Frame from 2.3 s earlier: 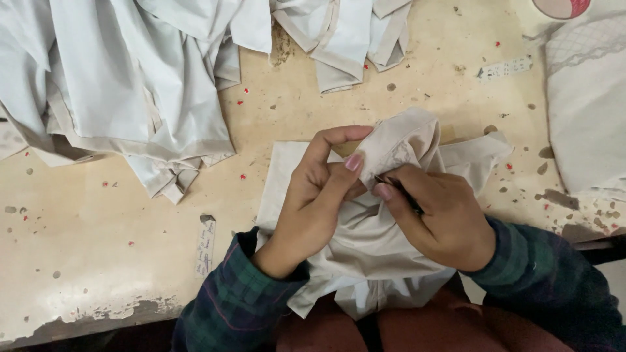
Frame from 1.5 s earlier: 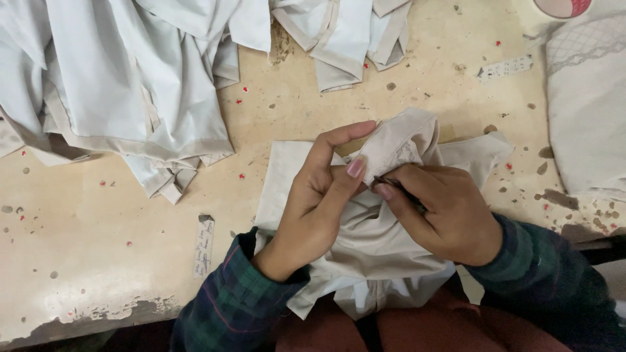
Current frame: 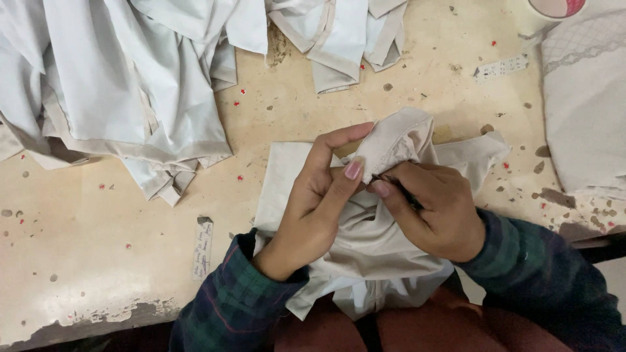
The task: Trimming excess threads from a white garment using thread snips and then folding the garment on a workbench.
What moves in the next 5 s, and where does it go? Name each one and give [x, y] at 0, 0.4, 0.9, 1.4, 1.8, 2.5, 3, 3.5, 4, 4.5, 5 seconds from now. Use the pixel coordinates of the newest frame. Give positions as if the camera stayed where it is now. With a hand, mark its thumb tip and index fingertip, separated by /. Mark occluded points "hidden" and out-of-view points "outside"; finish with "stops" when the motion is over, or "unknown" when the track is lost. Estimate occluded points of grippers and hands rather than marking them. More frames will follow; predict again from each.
cream garment with embroidered trim: [372, 220] [371, 221] [372, 222] [365, 208] [378, 216] [381, 239] [363, 234] [496, 210] [332, 170] [336, 235] [326, 217]
green thread snips: hidden hidden hidden [504, 124] [530, 100] [531, 56] [586, 138] stops
left hand: [359, 165]/[371, 129] [359, 165]/[371, 127] [361, 166]/[367, 122] [354, 158]/[362, 119] [339, 150]/[347, 117] [307, 140]/[318, 131] [346, 196]/[319, 123] [316, 180]/[358, 148] [248, 206]/[232, 192] [119, 242]/[151, 200] [214, 182]/[228, 167]
right hand: [380, 187]/[385, 193] [387, 185]/[388, 192] [377, 180]/[383, 174] [348, 250]/[359, 236] [515, 98]/[510, 73] [515, 60]/[534, 36] [401, 210]/[379, 172] outside/[496, 331] [442, 232]/[435, 166] [526, 129]/[553, 88] [403, 177]/[401, 161]

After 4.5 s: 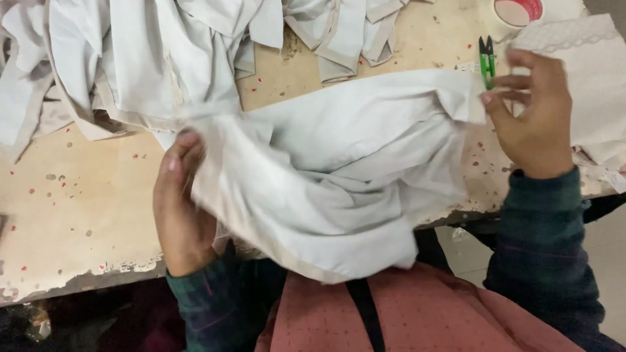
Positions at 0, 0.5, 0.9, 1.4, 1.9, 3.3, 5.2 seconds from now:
cream garment with embroidered trim: [337, 176] [328, 174] [363, 159] [363, 166] [366, 154] [340, 141] [321, 140]
left hand: [179, 158]/[199, 136] [243, 132]/[250, 128] [211, 241]/[219, 222] [273, 147]/[251, 134] [272, 147]/[258, 163] [238, 221]/[243, 212] [148, 182]/[116, 114]
right hand: [488, 102]/[504, 67] [393, 147]/[392, 134] [489, 107]/[495, 85] [343, 105]/[337, 87] [379, 101]/[370, 80] [533, 220]/[506, 208] [575, 200]/[556, 187]

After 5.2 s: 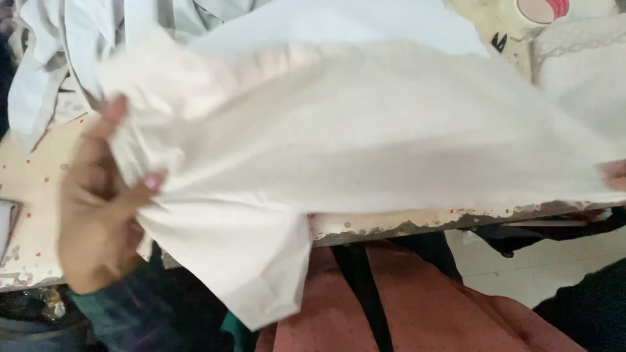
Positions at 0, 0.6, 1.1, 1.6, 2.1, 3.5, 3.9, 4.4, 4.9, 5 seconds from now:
cream garment with embroidered trim: [333, 137] [341, 148] [348, 149] [346, 143] [379, 162] [365, 173] [380, 175] [379, 171] [379, 152] [373, 152]
left hand: [156, 175]/[125, 105] [269, 192]/[264, 165] [273, 171]/[245, 147] [240, 153]/[218, 133] [255, 211]/[266, 213] [226, 195]/[242, 187] [276, 198]/[283, 169] [282, 181]/[275, 165] [220, 99]/[214, 90] [266, 137]/[266, 123]
right hand: [597, 207]/[578, 194] [439, 180]/[445, 143] [450, 168]/[475, 133] [452, 173]/[475, 132] [463, 171]/[468, 136] [480, 232]/[472, 214] [477, 116]/[473, 98] [488, 95]/[486, 87] [492, 62]/[499, 37] [457, 110]/[455, 80]

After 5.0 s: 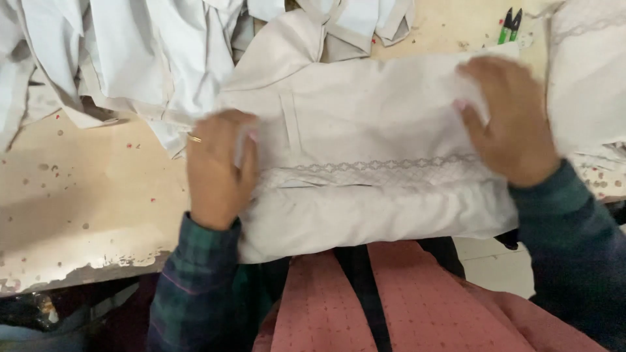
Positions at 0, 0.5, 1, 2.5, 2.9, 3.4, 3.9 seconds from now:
cream garment with embroidered trim: [372, 147] [361, 154] [356, 149] [356, 158] [362, 154] stops
left hand: [253, 131]/[253, 116] [241, 176]/[225, 147] [233, 208]/[213, 192] [229, 198]/[219, 213] stops
right hand: [465, 99]/[463, 64] [416, 168]/[417, 114] [265, 199]/[257, 195] [469, 179]/[446, 176] [513, 190]/[488, 170] [515, 176]/[527, 175] [511, 179]/[524, 174]

